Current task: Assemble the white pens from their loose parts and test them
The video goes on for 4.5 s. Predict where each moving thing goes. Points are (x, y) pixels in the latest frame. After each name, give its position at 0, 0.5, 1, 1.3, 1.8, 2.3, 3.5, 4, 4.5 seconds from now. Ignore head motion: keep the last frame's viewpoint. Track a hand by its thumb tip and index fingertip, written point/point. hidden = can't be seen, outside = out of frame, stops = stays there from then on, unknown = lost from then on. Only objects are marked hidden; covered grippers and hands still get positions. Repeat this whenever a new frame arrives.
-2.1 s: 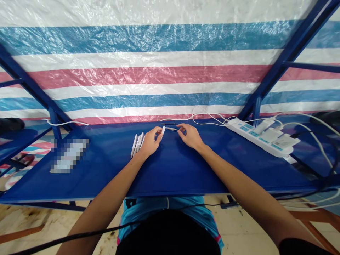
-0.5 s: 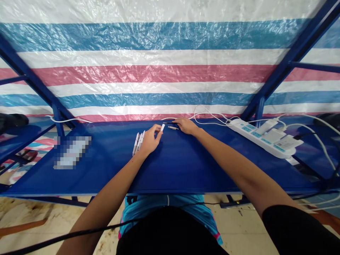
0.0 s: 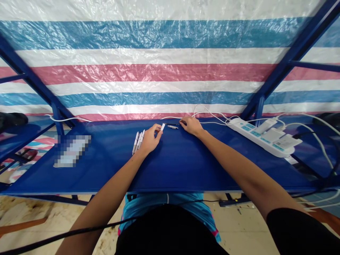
thin black ink refill: (173, 123) (173, 125) (178, 119) (175, 126) (173, 126) (174, 130) (174, 132) (170, 124) (170, 122)
left hand: (161, 131)/(163, 130) (161, 131)/(163, 130) (160, 131)/(162, 131) (160, 132)/(162, 131) (156, 131)/(159, 130) (159, 133)/(163, 132) (162, 136)/(167, 136) (161, 132)/(165, 131) (162, 132)/(164, 131)
right hand: (179, 123)/(177, 123) (177, 125)/(175, 125) (181, 124)/(181, 125) (179, 128)/(180, 129) (180, 127)/(181, 129) (176, 130)/(176, 132) (174, 131)/(174, 134) (178, 129)/(175, 127) (172, 136)/(171, 128)

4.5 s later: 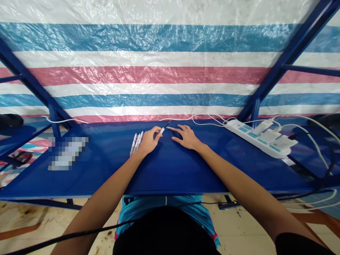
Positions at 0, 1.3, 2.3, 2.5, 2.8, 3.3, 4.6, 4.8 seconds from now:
thin black ink refill: (168, 124) (170, 126) (173, 127) (173, 128) (173, 128) (172, 130) stops
right hand: (170, 138)/(169, 130) (175, 136)/(170, 136) (176, 125)/(177, 127) (177, 125)/(177, 125) (177, 125)/(176, 126) (175, 127)/(175, 128) (173, 129)/(174, 132) (173, 129)/(175, 133)

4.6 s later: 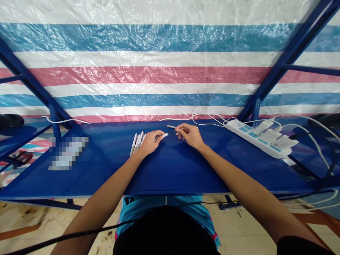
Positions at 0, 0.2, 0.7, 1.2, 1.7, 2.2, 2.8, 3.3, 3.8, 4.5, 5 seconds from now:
thin black ink refill: (172, 132) (172, 133) (168, 124) (164, 124) (166, 124) (167, 124) (167, 124) (169, 127) (168, 129) stops
grey pen tip section: (172, 127) (172, 127) (172, 127) (172, 127) (172, 128) (171, 131) (174, 134) (177, 132) (179, 127) (178, 128) (176, 129)
right hand: (173, 129)/(174, 132) (173, 129)/(175, 133) (175, 129)/(174, 124) (169, 136)/(166, 127) (171, 135)/(169, 129) (171, 135)/(168, 135) (173, 136)/(172, 138) (173, 132)/(170, 131) (177, 127)/(172, 127) stops

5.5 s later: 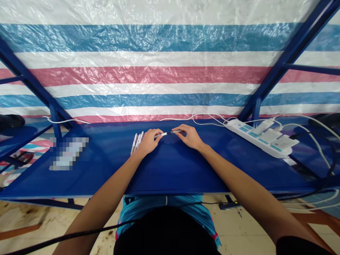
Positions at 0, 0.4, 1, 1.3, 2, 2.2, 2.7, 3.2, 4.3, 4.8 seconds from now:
right hand: (174, 133)/(169, 132) (172, 135)/(169, 134) (172, 135)/(169, 135) (172, 135)/(169, 135) (170, 136)/(170, 136) (170, 136)/(170, 137) (170, 136)/(171, 138) (170, 134)/(173, 140) (171, 132)/(175, 139) (172, 134)/(173, 134)

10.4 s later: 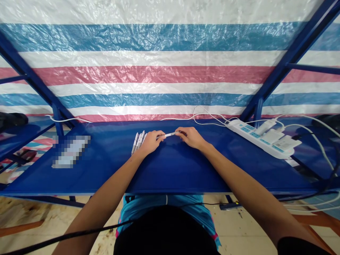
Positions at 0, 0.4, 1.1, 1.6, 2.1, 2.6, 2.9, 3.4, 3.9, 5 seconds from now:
right hand: (174, 133)/(173, 136) (174, 133)/(175, 139) (173, 133)/(174, 136) (174, 133)/(175, 138) (173, 134)/(174, 138) (173, 134)/(175, 138) (174, 134)/(177, 140) (173, 134)/(175, 139) (172, 132)/(179, 140) (173, 135)/(176, 141)

